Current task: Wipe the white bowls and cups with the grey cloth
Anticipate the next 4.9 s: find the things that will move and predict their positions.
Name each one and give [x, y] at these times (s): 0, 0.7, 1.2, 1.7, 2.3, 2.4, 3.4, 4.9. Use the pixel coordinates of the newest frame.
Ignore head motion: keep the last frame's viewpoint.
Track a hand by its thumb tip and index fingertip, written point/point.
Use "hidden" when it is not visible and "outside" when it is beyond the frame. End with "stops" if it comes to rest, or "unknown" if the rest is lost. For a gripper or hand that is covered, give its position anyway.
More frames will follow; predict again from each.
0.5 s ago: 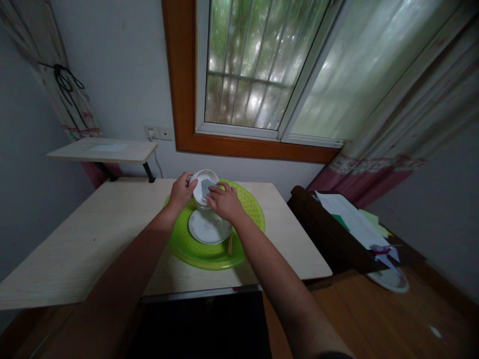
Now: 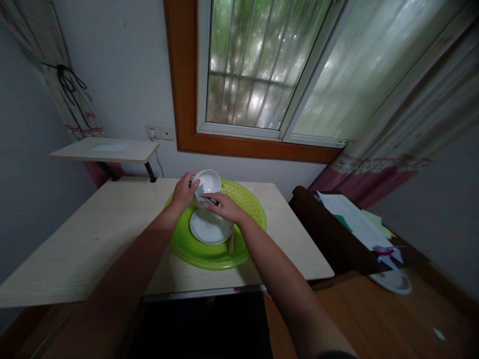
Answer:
grey cloth: [204, 196] [208, 188] [204, 196] [205, 191] [209, 189] stops
right hand: [204, 206]/[199, 197] [208, 200]/[206, 199] [203, 206]/[199, 196] [208, 205]/[203, 196] [213, 197]/[211, 195] [213, 197]/[212, 194] [211, 202]/[207, 197] [208, 197]/[206, 196]

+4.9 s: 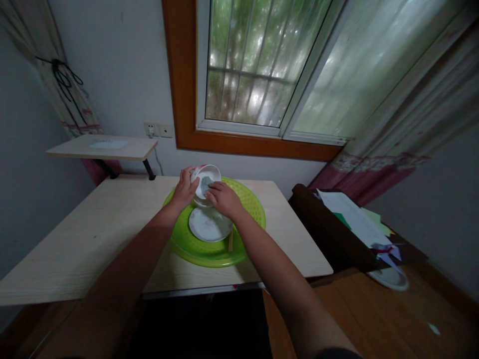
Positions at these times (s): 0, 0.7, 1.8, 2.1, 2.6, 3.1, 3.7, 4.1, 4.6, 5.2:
grey cloth: [207, 184] [202, 193] [201, 189] [206, 184] [204, 197] [204, 191] [200, 192] [205, 184] stops
right hand: [207, 194]/[205, 194] [207, 192]/[198, 193] [205, 194]/[199, 194] [207, 193]/[205, 192] [201, 207]/[198, 192] [211, 199]/[207, 197] [205, 205]/[197, 196] [210, 197]/[204, 194] [207, 202]/[199, 192] [205, 202]/[200, 192]

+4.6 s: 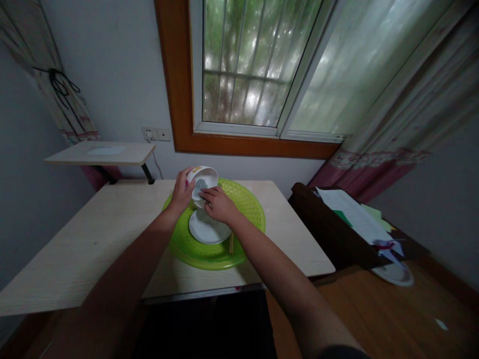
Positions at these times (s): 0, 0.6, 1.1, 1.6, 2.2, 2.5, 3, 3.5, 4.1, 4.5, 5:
grey cloth: [202, 186] [201, 188] [206, 185] [197, 195] [205, 187] [207, 185] [199, 194] [200, 188] [207, 178] [205, 177] [200, 198]
right hand: [206, 205]/[198, 194] [204, 204]/[200, 195] [211, 195]/[209, 193] [198, 211]/[191, 195] [210, 196]/[206, 194] [211, 194]/[208, 192] [203, 210]/[194, 196] [204, 206]/[197, 196] [213, 193]/[206, 183] [211, 194]/[204, 186] [204, 210]/[192, 194]

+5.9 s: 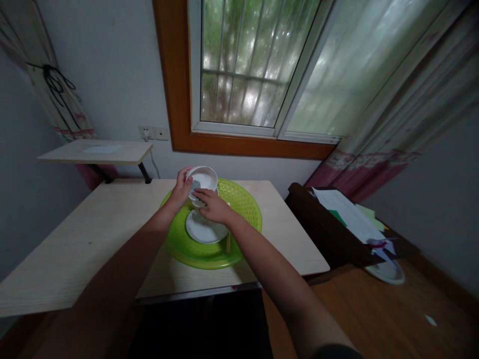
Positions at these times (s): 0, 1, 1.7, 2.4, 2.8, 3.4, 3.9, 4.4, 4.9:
grey cloth: [197, 189] [220, 178] [219, 182] [224, 183] [217, 174] [218, 175] [217, 175] [215, 175] [204, 172]
left hand: [190, 177]/[191, 169] [186, 174]/[184, 167] [196, 184]/[200, 177] [201, 189]/[202, 177] [196, 189]/[200, 175] [193, 185]/[196, 173] [200, 188]/[200, 178] [195, 186]/[195, 176] [191, 185]/[193, 177]
right hand: [201, 209]/[192, 193] [229, 183]/[224, 175] [214, 190]/[217, 180] [222, 185]/[219, 179] [222, 188]/[217, 170] [220, 186]/[217, 171] [217, 190]/[215, 180] [216, 189]/[215, 172] [205, 194]/[197, 179]

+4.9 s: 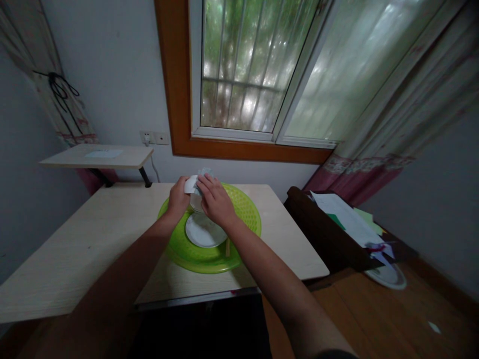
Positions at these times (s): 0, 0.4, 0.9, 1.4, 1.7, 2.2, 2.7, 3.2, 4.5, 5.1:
white bowl with flower pattern: [198, 184] [196, 182] [196, 182] [195, 180] [197, 181] [200, 186] [205, 189] [207, 188] stops
grey cloth: [204, 177] [208, 181] [202, 178] [211, 184] [215, 185] [199, 182] [221, 186] hidden [222, 182] [214, 182]
left hand: [191, 189]/[192, 181] [189, 188]/[189, 179] [190, 187]/[189, 181] [187, 186]/[187, 180] [189, 187]/[189, 180] [190, 189]/[194, 182] [193, 192]/[197, 181] [199, 194]/[200, 186] [193, 191]/[198, 180] [196, 194]/[199, 189]
right hand: [205, 198]/[196, 183] [211, 195]/[208, 174] [205, 199]/[197, 180] [212, 195]/[209, 175] [212, 194]/[213, 175] [204, 200]/[192, 187] [219, 195]/[215, 183] [219, 194]/[214, 187] [221, 193]/[218, 178] [218, 190]/[215, 185]

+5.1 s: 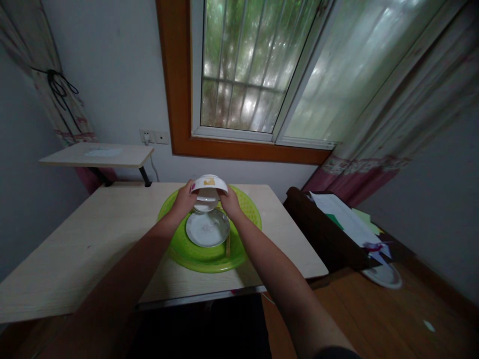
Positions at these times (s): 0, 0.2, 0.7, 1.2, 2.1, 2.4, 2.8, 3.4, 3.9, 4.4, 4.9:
grey cloth: [215, 181] [212, 181] [203, 181] [217, 180] [218, 181] [210, 180] [215, 182] [209, 180] [208, 181] [205, 182] [223, 186]
left hand: [197, 193]/[200, 188] [196, 193]/[198, 187] [192, 192]/[196, 181] stops
right hand: [218, 189]/[215, 185] [222, 192]/[218, 181] [205, 200]/[199, 184] [221, 186]/[213, 177] [221, 184]/[215, 179] [208, 194]/[201, 184] [214, 188]/[214, 181] [210, 193]/[205, 189] [207, 196]/[201, 191] [206, 197]/[200, 192] [223, 183]/[219, 183]

